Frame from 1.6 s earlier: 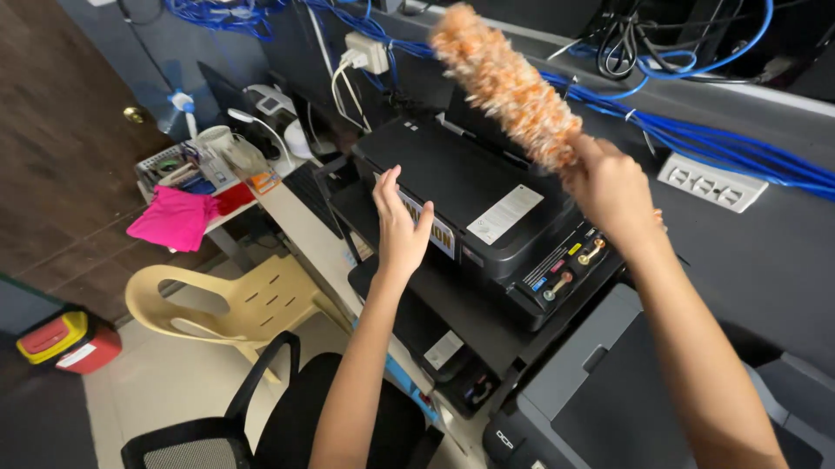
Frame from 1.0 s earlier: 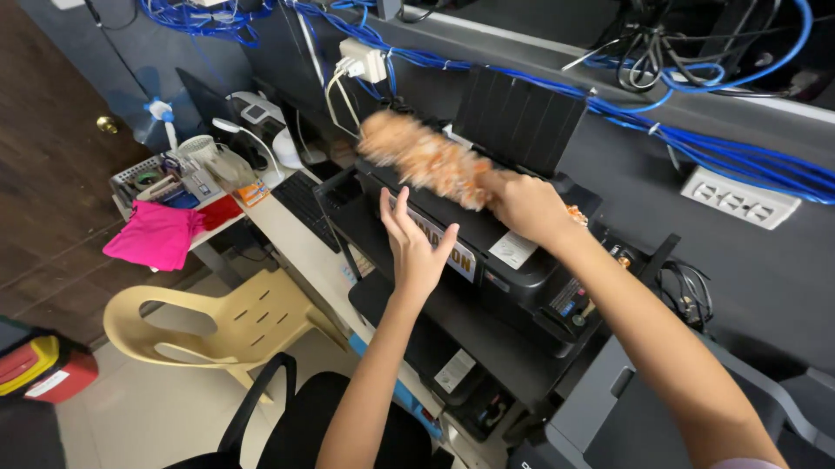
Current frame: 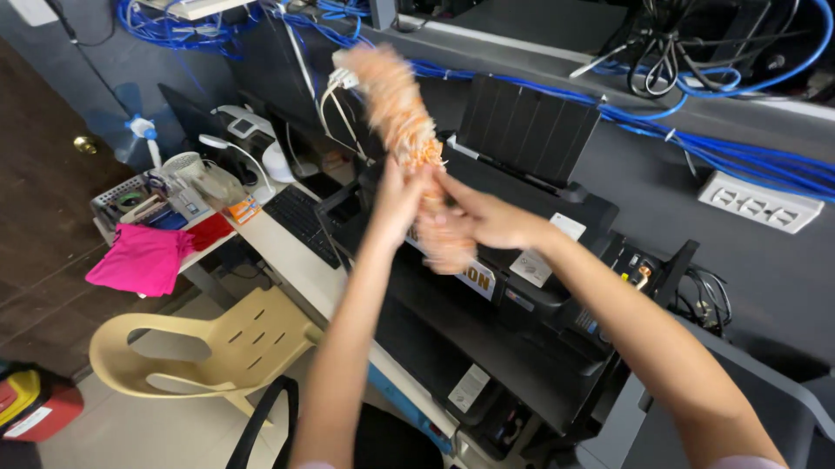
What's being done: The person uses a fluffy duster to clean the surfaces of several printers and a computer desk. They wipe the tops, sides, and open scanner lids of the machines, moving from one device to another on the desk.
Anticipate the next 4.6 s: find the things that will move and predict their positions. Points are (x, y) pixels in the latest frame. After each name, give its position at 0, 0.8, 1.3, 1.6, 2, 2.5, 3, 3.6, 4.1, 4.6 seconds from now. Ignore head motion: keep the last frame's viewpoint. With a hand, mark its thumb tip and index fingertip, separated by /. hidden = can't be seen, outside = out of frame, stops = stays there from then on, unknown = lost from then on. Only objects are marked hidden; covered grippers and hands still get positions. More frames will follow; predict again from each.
orange and white fluffy duster: (415, 150) (346, 156) (440, 146) (489, 168) (577, 174) (621, 192) (547, 227) (457, 212) (589, 233) (722, 281)
left hand: (427, 160)/(407, 136) (343, 175)/(357, 154) (433, 183)/(430, 161) (497, 214)/(481, 181) (538, 269)/(522, 212) (532, 257)/(515, 206) (504, 252)/(475, 218) (430, 264)/(387, 241) (477, 297)/(447, 263) (536, 352)/(521, 311)
right hand: (448, 220)/(433, 172) (479, 213)/(470, 178) (467, 221)/(463, 181) (526, 226)/(522, 168) (631, 223)/(609, 188) (678, 245)/(659, 210) (603, 268)/(578, 238) (508, 254)/(488, 229) (644, 276)/(626, 242) (774, 351)/(773, 311)

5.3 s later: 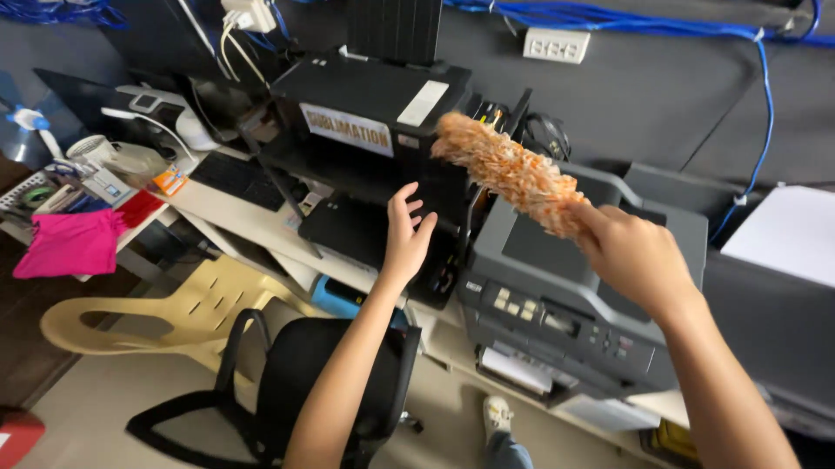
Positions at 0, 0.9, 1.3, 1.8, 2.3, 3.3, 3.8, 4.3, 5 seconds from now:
orange and white fluffy duster: (538, 193) (449, 160) (382, 144) (299, 169) (335, 179) (381, 186) (354, 151) (374, 201) (461, 219)
printer flap labeled SUBLIMATION: (347, 129) (347, 129) (347, 129) (347, 129) (347, 129) (348, 120) (323, 97) (342, 117) (365, 116)
left hand: (435, 217)/(417, 187) (397, 248)/(378, 224) (387, 208)/(384, 197) (311, 175)/(297, 161) (339, 192)/(344, 187) (344, 127)/(350, 127) (311, 105)/(320, 104) (333, 127)/(342, 125) (395, 191)/(399, 180)
right hand: (581, 232)/(574, 209) (487, 173)/(478, 160) (421, 167)/(410, 150) (340, 192)/(317, 160) (374, 210)/(346, 186) (410, 230)/(398, 195) (382, 182)/(368, 153) (404, 236)/(391, 204) (488, 311)/(486, 253)

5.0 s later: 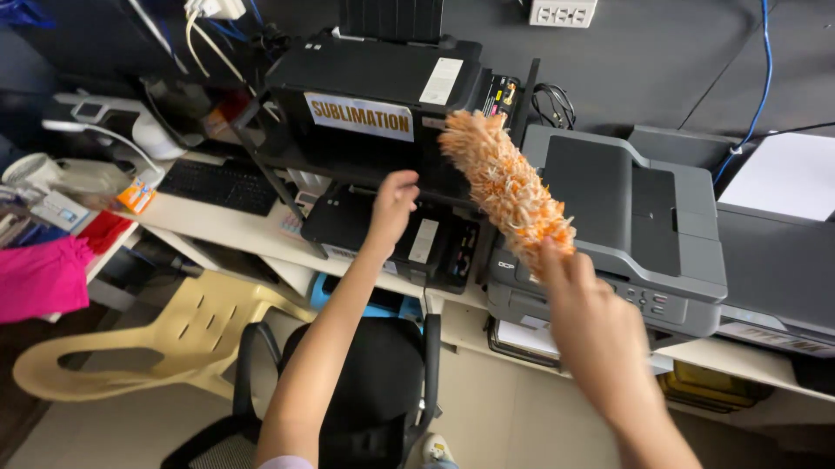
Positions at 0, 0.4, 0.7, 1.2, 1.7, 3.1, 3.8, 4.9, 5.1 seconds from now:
orange and white fluffy duster: (524, 211) (489, 244) (501, 266) (518, 239) (639, 213) (615, 125) (597, 120) (674, 187) (683, 138)
left hand: (414, 191)/(415, 178) (493, 263)/(478, 238) (505, 298)/(486, 253) (501, 309)/(497, 259) (551, 273)/(555, 251) (601, 165)/(604, 163) (595, 163)/(597, 161) (563, 183)/(566, 182) (564, 189)/(566, 187)
right hand: (570, 302)/(559, 243) (496, 319)/(505, 269) (500, 333)/(520, 277) (535, 319)/(548, 273) (653, 269)/(668, 237) (635, 149)/(634, 149) (622, 145)/(614, 131) (734, 206)/(707, 186) (712, 174)/(707, 151)

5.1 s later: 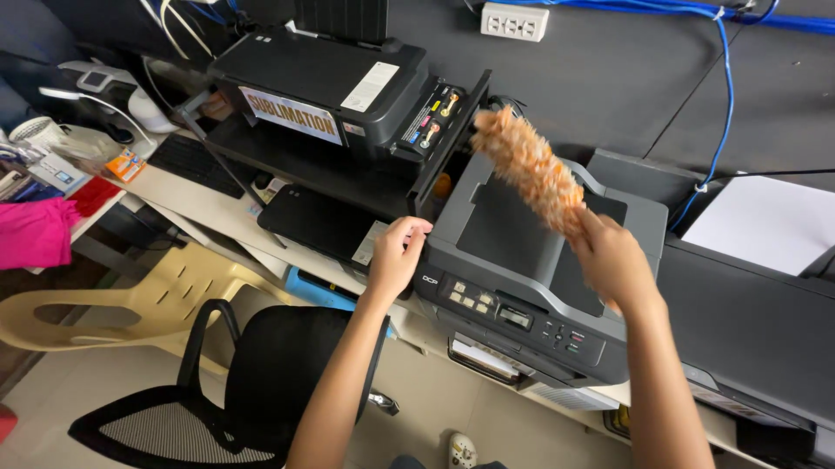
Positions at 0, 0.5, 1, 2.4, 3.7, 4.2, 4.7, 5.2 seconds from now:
orange and white fluffy duster: (551, 193) (476, 165) (476, 245) (444, 223) (291, 222) (287, 217) (268, 206) (217, 205)
left hand: (422, 227)/(428, 226) (421, 226)/(428, 227) (399, 234)/(406, 234) (313, 284)/(324, 284) (274, 250)/(301, 251) (276, 249)/(291, 227) (237, 227)/(255, 217) (219, 236)/(228, 211)
right hand: (570, 235)/(574, 210) (475, 201)/(485, 176) (492, 290)/(486, 265) (422, 280)/(439, 255) (283, 263)/(302, 231) (236, 265)/(254, 233) (208, 254)/(212, 222) (204, 257)/(223, 212)

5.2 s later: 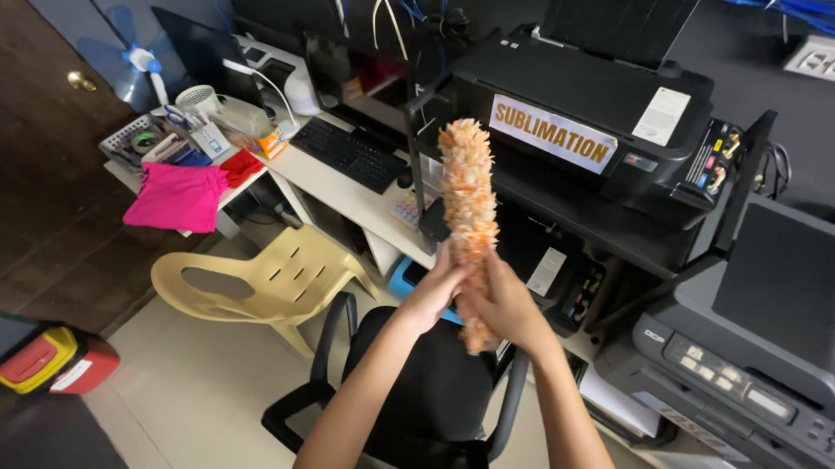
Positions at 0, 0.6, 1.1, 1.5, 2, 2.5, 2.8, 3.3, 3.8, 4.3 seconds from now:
orange and white fluffy duster: (472, 229) (411, 179) (450, 133) (423, 169) (429, 119) (461, 98) (430, 159) (468, 257) (488, 254) (492, 243)
left hand: (469, 263)/(463, 233) (384, 219)/(400, 204) (377, 191)/(392, 179) (394, 209)/(409, 203) (404, 184)/(423, 174) (391, 168)/(402, 152) (406, 185)/(415, 176) (455, 271)/(460, 270) (462, 269)/(456, 261) (474, 263)/(461, 251)
right hand: (465, 287)/(484, 239) (405, 223)/(416, 199) (438, 150)/(449, 144) (411, 218)/(422, 195) (417, 167)/(432, 144) (450, 135)/(462, 118) (424, 222)/(440, 195) (486, 294)/(494, 277) (518, 279)/(519, 271) (510, 267)/(514, 254)

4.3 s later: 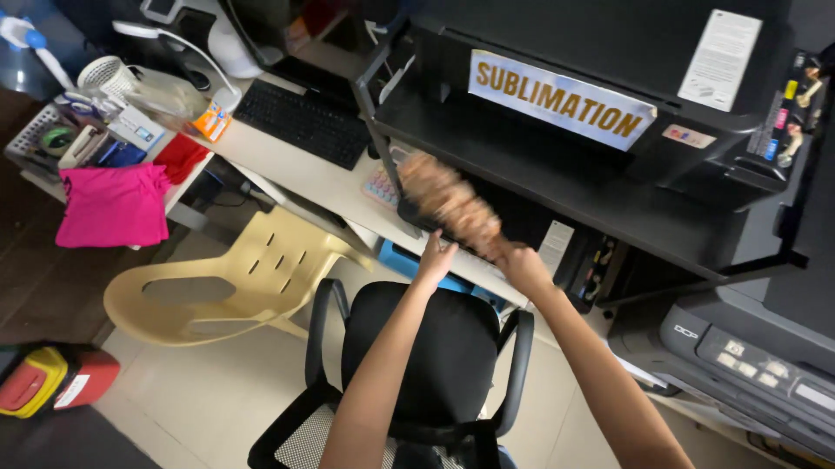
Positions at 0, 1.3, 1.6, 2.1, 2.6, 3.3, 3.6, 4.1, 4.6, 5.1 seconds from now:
orange and white fluffy duster: (475, 224) (460, 235) (496, 240) (595, 280) (646, 304) (617, 275) (571, 242) (531, 263) (568, 308) (572, 321)
left hand: (457, 244)/(440, 228) (448, 243)/(435, 220) (460, 244)/(445, 214) (525, 287)/(535, 249) (566, 313)/(583, 275) (533, 294)/(548, 266) (521, 289)/(530, 255) (493, 269)/(500, 248) (478, 251)/(479, 250) (459, 245)/(466, 249)
right hand: (498, 251)/(501, 234) (485, 267)/(491, 257) (513, 287)/(518, 276) (587, 314)/(596, 296) (631, 342)/(641, 323) (597, 314)/(614, 296) (566, 280)/(578, 253) (567, 305)/(572, 286) (603, 337)/(600, 329) (626, 344)/(621, 332)

